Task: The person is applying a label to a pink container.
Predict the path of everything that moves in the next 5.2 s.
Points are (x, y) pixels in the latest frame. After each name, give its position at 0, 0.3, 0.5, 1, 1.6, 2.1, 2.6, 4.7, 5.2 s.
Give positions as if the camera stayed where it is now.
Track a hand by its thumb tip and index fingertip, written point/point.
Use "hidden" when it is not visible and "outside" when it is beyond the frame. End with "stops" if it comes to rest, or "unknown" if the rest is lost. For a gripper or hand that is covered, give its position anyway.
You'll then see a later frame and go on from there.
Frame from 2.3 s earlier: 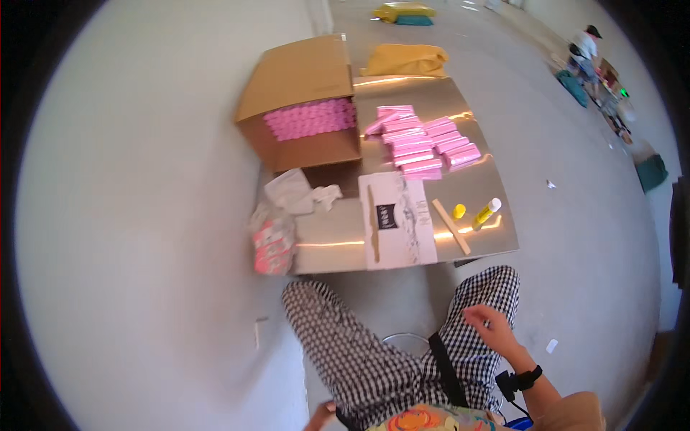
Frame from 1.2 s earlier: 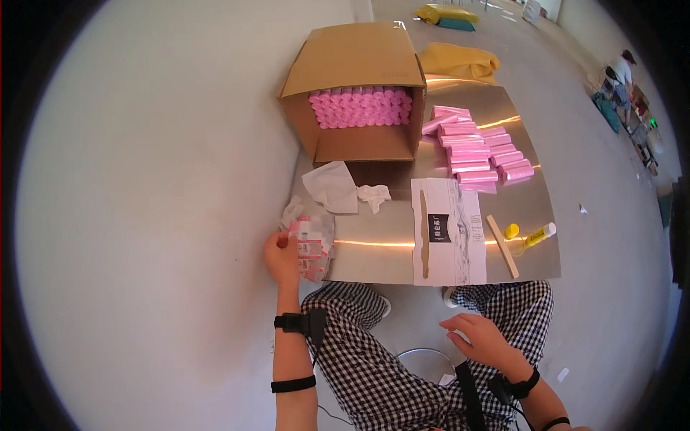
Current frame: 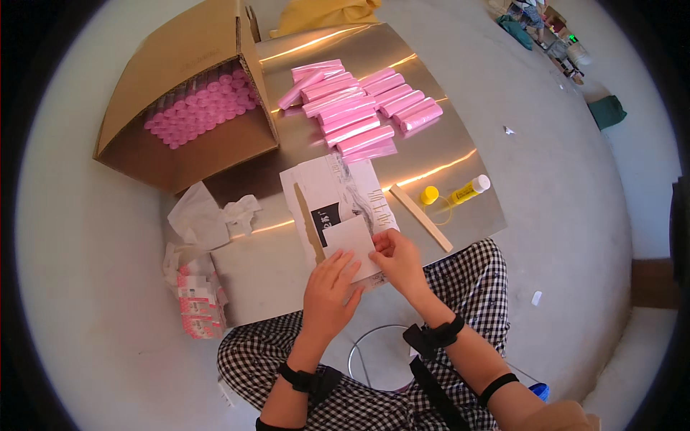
pink and white paper label: (350, 246) (357, 252) (352, 253) (354, 253) (358, 256) (357, 249) (358, 250) (358, 259) (359, 259)
yellow glue stick: (469, 191) (469, 191) (469, 191) (384, 206) (340, 225) (335, 218) (356, 220) (341, 227) (333, 223)
left hand: (356, 286)/(359, 265) (371, 292)/(372, 269) (369, 291)/(369, 269) (372, 288)/(367, 266) (365, 278)/(364, 267) (367, 277)/(367, 264) (365, 282)/(360, 264) (356, 279)/(348, 258) (357, 278)/(349, 257)
right hand: (372, 253)/(375, 242) (391, 252)/(396, 235) (461, 209)/(480, 197) (383, 223)/(390, 200) (334, 236)/(342, 216) (331, 226)/(337, 208) (351, 226)/(358, 210) (336, 236)/(345, 214) (329, 237)/(336, 215)

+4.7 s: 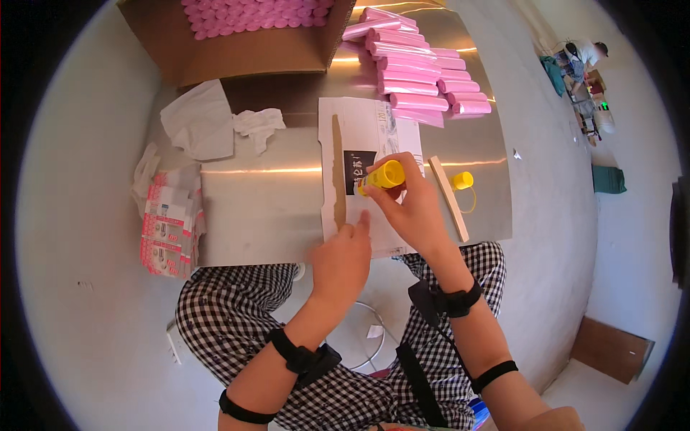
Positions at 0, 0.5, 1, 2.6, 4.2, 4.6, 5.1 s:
yellow glue stick: (381, 178) (373, 171) (399, 173) (373, 171) (373, 174) (485, 180) (498, 191)
left hand: (365, 243)/(362, 217) (367, 242)/(364, 216) (365, 241)/(364, 214) (367, 240)/(364, 215) (364, 241)/(364, 215) (366, 241)/(365, 218) (350, 233)/(352, 210)
right hand: (371, 186)/(388, 165) (361, 185)/(378, 163) (383, 180)/(403, 163) (364, 181)/(378, 160) (374, 180)/(390, 162) (488, 183)/(489, 177) (493, 192)/(496, 180)

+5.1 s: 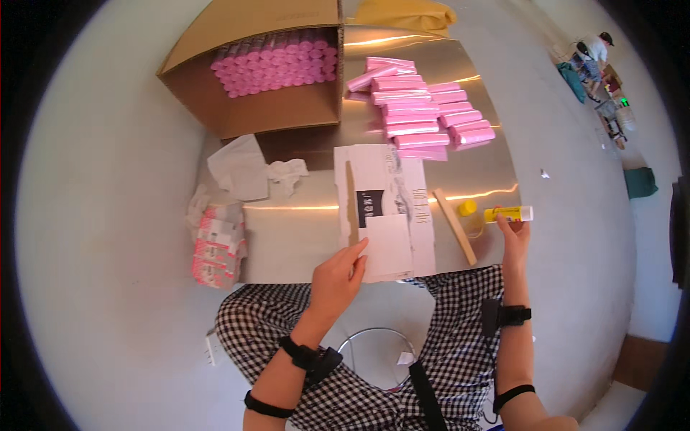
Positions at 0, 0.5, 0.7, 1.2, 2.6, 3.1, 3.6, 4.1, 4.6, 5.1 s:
pink plastic roll: (423, 152) (423, 152) (423, 152) (433, 132) outside (412, 324) (412, 281) (412, 290) (411, 300) (415, 305)
left hand: (364, 260)/(365, 240) (372, 257)/(374, 239) (374, 264)/(379, 245) (408, 268)/(410, 256) (414, 270)/(413, 266) (390, 269)/(408, 269) (385, 288)/(387, 273) (396, 311)/(396, 290) (394, 319)/(395, 301) (397, 320)/(400, 302)
right hand: (502, 216)/(506, 204) (505, 235)/(520, 220) (443, 176)/(436, 158) (443, 134)/(438, 113) outside (427, 318)/(412, 298) (433, 294)/(436, 273) (425, 309)/(430, 280) (441, 315)/(445, 305) (445, 318)/(451, 308)

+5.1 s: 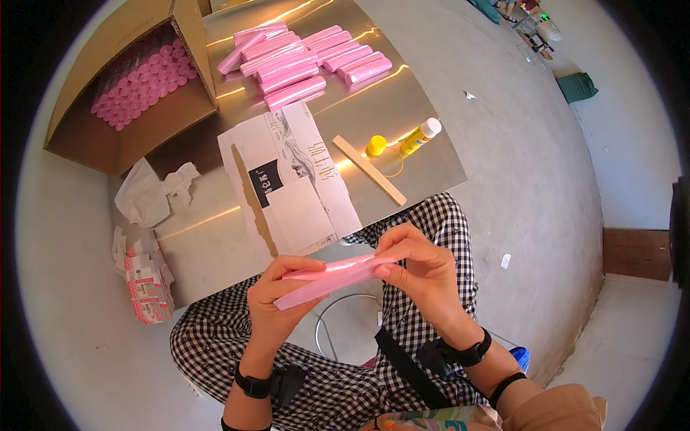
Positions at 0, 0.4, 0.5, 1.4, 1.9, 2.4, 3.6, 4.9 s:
pink plastic roll: (334, 274) (336, 290) (334, 309) (329, 264) (321, 258) (325, 280) (312, 224) (311, 221)
left hand: (327, 294)/(322, 274) (321, 309)/(317, 287) (319, 316)/(319, 296) (313, 282)/(315, 253) (306, 275)/(305, 261) (308, 281)/(311, 280) (295, 242)/(292, 235) (296, 231)/(290, 226)
right hand: (374, 278)/(376, 265) (376, 259)/(347, 271) (356, 301)/(327, 310) (335, 272)/(334, 255) (346, 267)/(344, 242) (347, 272)/(347, 263) (341, 238)/(339, 229) (368, 237)/(346, 230)

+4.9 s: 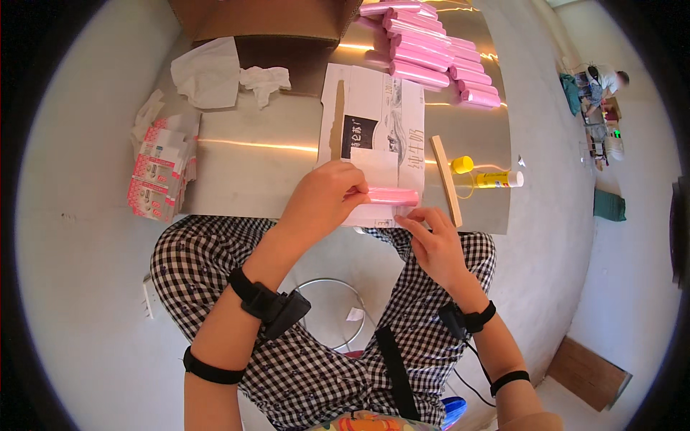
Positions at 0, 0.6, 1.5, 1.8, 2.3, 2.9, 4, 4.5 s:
pink plastic roll: (379, 196) (380, 197) (374, 196) (372, 196) (374, 184) (376, 181) (371, 174) (371, 175)
left hand: (363, 197)/(360, 189) (362, 197)/(359, 188) (345, 204)/(358, 190) (344, 202)/(357, 189) (356, 193)/(358, 179) (360, 182)/(356, 174) (340, 187)/(346, 162) (342, 187)/(345, 164)
right hand: (417, 238)/(405, 222) (407, 238)/(393, 218) (391, 209)/(399, 203) (392, 206)/(397, 203) (388, 190)/(397, 183) (437, 187)/(440, 162) (385, 190)/(385, 170) (384, 191)/(387, 170)

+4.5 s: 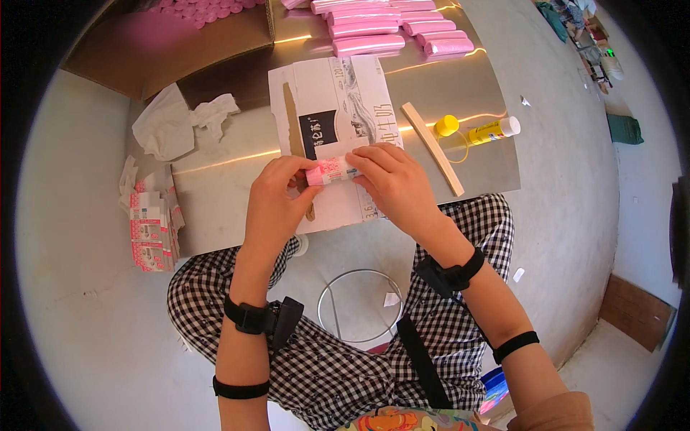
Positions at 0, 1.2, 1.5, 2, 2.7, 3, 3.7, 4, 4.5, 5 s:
pink and white paper label: (336, 169) (356, 164) (354, 164) (341, 166) (341, 157) (340, 158) (365, 225) (400, 370) outside outside
pink plastic roll: (343, 169) (356, 164) (354, 164) (342, 167) (345, 158) (347, 157) (366, 225) (395, 356) outside outside
left hand: (317, 190)/(312, 166) (332, 185)/(335, 164) (330, 183)/(334, 164) (329, 180)/(328, 159) (297, 150)/(344, 162) (302, 151)/(343, 159) (357, 220)/(373, 215) (387, 362)/(382, 346) outside outside
right hand: (363, 180)/(357, 159) (400, 166)/(406, 123) (388, 179)/(385, 142) (361, 173)/(357, 158) (366, 165)/(357, 147) (370, 163)/(357, 144) (409, 237)/(390, 211) (423, 367)/(434, 366) outside outside

